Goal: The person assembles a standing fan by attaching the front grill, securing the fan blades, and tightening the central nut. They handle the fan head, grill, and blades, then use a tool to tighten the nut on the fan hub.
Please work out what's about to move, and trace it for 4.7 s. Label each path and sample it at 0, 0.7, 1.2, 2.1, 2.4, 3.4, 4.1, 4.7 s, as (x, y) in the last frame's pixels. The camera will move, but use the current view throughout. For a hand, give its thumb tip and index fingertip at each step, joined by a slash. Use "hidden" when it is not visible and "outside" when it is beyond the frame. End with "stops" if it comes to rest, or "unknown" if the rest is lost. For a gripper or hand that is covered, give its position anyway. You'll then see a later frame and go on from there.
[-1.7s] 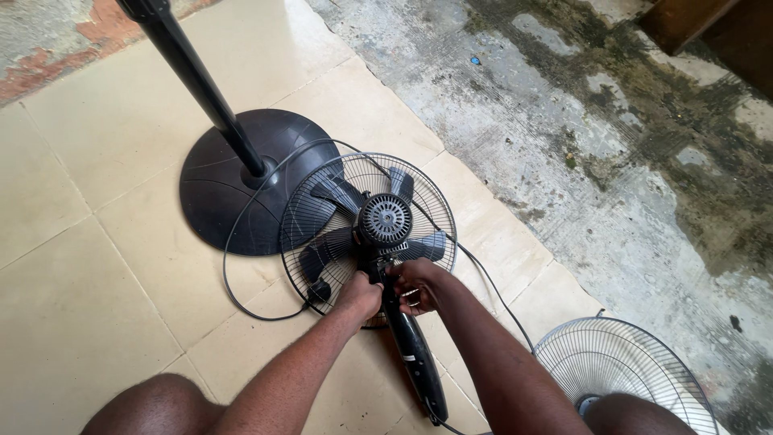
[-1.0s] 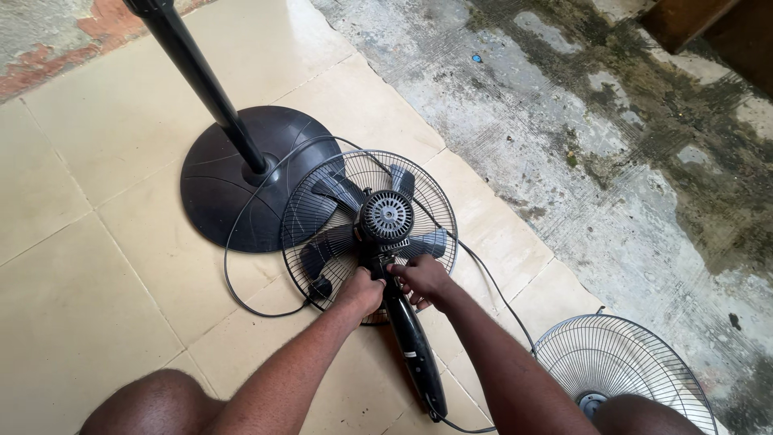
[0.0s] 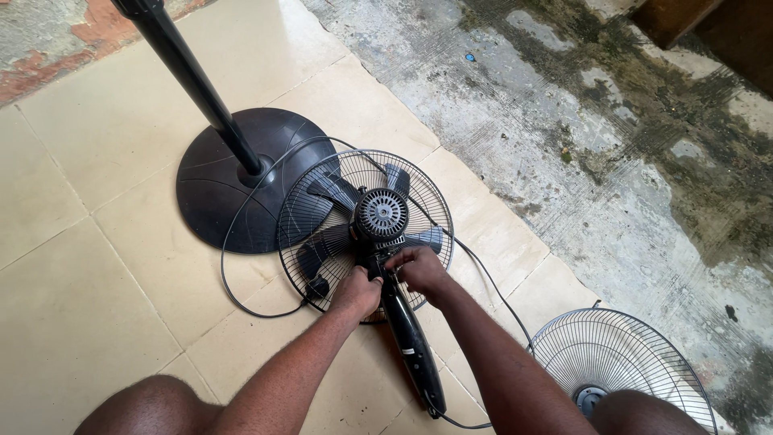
left hand: (378, 280)/(366, 277) (366, 288)/(369, 271) (359, 284)/(367, 273) (357, 281)/(365, 273) (356, 278)/(365, 273) (352, 280)/(356, 270) (360, 292)/(357, 265) (360, 296)/(357, 272)

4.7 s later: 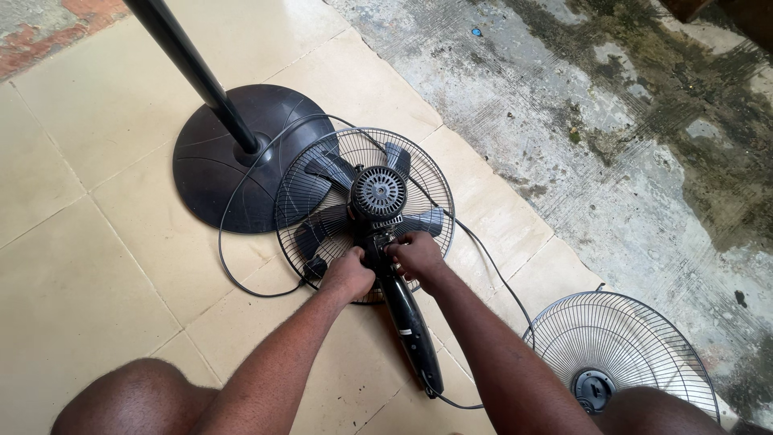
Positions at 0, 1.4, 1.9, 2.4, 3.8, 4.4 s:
small metal bolt: (391, 244) (410, 244) (407, 238) (408, 245) (403, 249) hidden
left hand: (364, 278)/(361, 255) (401, 353)/(393, 322) (392, 346)/(386, 313) (394, 348)/(386, 319) stops
right hand: (389, 250)/(394, 252) (411, 247)/(411, 246) (422, 254)/(410, 241) (411, 251)/(415, 256) (405, 256)/(406, 249) (412, 257)/(409, 249)

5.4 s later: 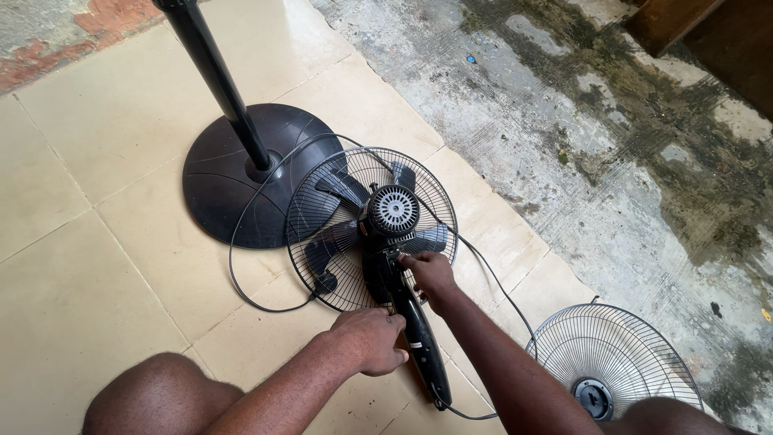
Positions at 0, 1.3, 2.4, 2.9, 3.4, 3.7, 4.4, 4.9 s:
small metal bolt: (402, 257) (404, 259) (401, 257) (396, 251) (391, 245) (382, 246) (380, 249) (382, 259)
left hand: (403, 359)/(395, 328) (404, 362)/(396, 330) (380, 357)/(381, 320) (388, 376)/(371, 352) (485, 358)/(462, 341) (493, 372)/(477, 355) (464, 386)/(453, 369) (471, 382)/(463, 362)
right hand: (406, 259)/(408, 267) (416, 270)/(406, 260) (403, 264)/(402, 255) (408, 247)/(405, 238) (396, 250)/(395, 248) (383, 257)/(388, 242) (384, 255)/(389, 255) (378, 258)/(383, 257)

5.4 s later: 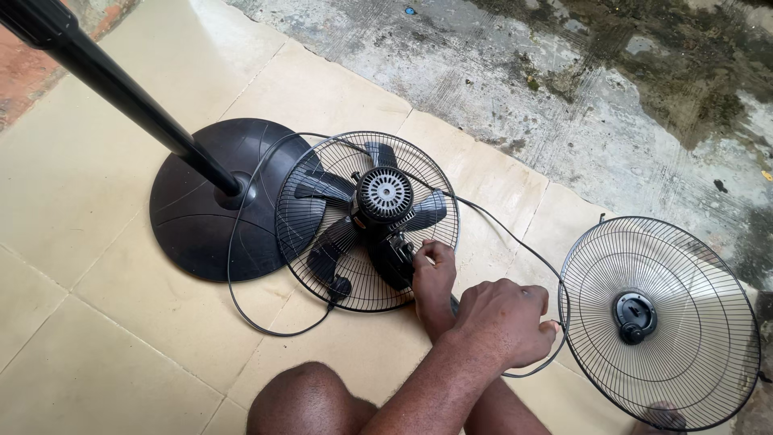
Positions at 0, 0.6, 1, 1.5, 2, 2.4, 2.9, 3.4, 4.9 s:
small metal bolt: (424, 255) (428, 249) (418, 245) (402, 243) (404, 253) (408, 252) (411, 251) (413, 250) (394, 246)
left hand: (549, 329)/(531, 314) (547, 331)/(528, 316) (544, 332)/(526, 315) (546, 334)/(525, 311) (547, 340)/(523, 317) (549, 342)/(526, 316) (550, 344)/(527, 319) (550, 344)/(530, 317) (379, 276)/(373, 232)
right hand: (414, 255)/(411, 253) (420, 255)/(420, 249) (411, 248)/(417, 252) (404, 247)/(405, 248) (405, 256)/(407, 244) (406, 254)/(395, 249) (408, 254)/(399, 248) (411, 251)/(405, 241) (392, 249)/(393, 242)

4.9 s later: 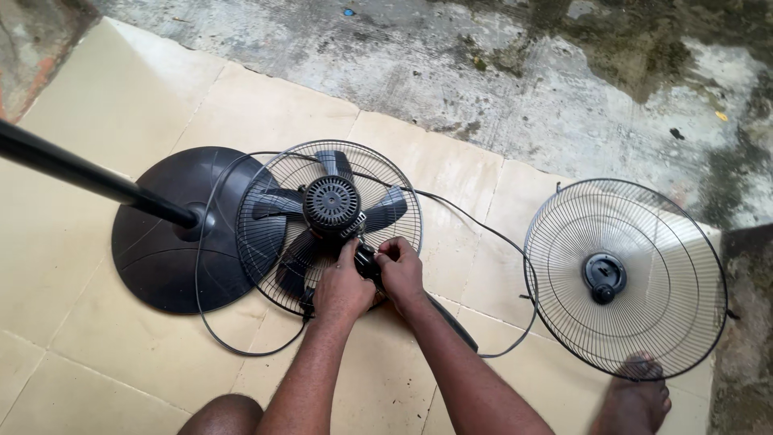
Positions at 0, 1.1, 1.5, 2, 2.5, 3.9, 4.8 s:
left hand: (363, 285)/(353, 243) (366, 284)/(348, 245) (364, 282)/(349, 246) (361, 279)/(353, 261) (361, 282)/(345, 250) (361, 291)/(350, 242) (349, 285)/(344, 280)
right hand: (377, 255)/(377, 249) (379, 266)/(379, 254) (376, 271)/(373, 257) (377, 271)/(375, 248) (376, 271)/(375, 249) (379, 270)/(378, 258) (361, 265)/(384, 245)

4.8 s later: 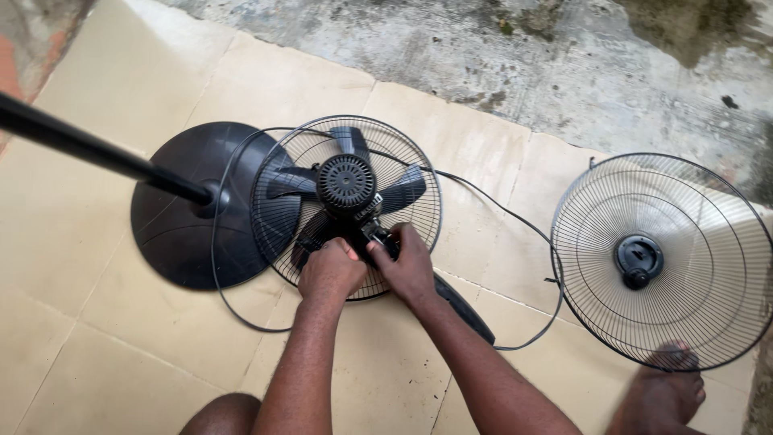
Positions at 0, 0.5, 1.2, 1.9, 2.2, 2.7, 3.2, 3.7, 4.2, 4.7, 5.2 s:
small metal bolt: (376, 240) (391, 232) (412, 216) (418, 230) (421, 233) (408, 223) (416, 223) (418, 210) (419, 209) (419, 210) (415, 218)
left hand: (359, 268)/(353, 263) (351, 270)/(343, 260) (344, 259)/(336, 258) (347, 258)/(355, 254) (372, 254)/(373, 251) (382, 236)/(386, 237) (384, 230)/(389, 232) (406, 234)/(392, 237) (400, 235)/(384, 218) (411, 220)/(403, 203) (398, 223)/(401, 212)
right hand: (371, 247)/(394, 226) (394, 236)/(392, 235) (416, 221)/(418, 214) (416, 230)/(416, 222) (418, 232)/(417, 223) (408, 223)/(414, 220) (419, 228)/(414, 222) (419, 213)/(411, 203) (414, 216)/(412, 194) (421, 211)/(424, 215) (415, 223)/(412, 202)

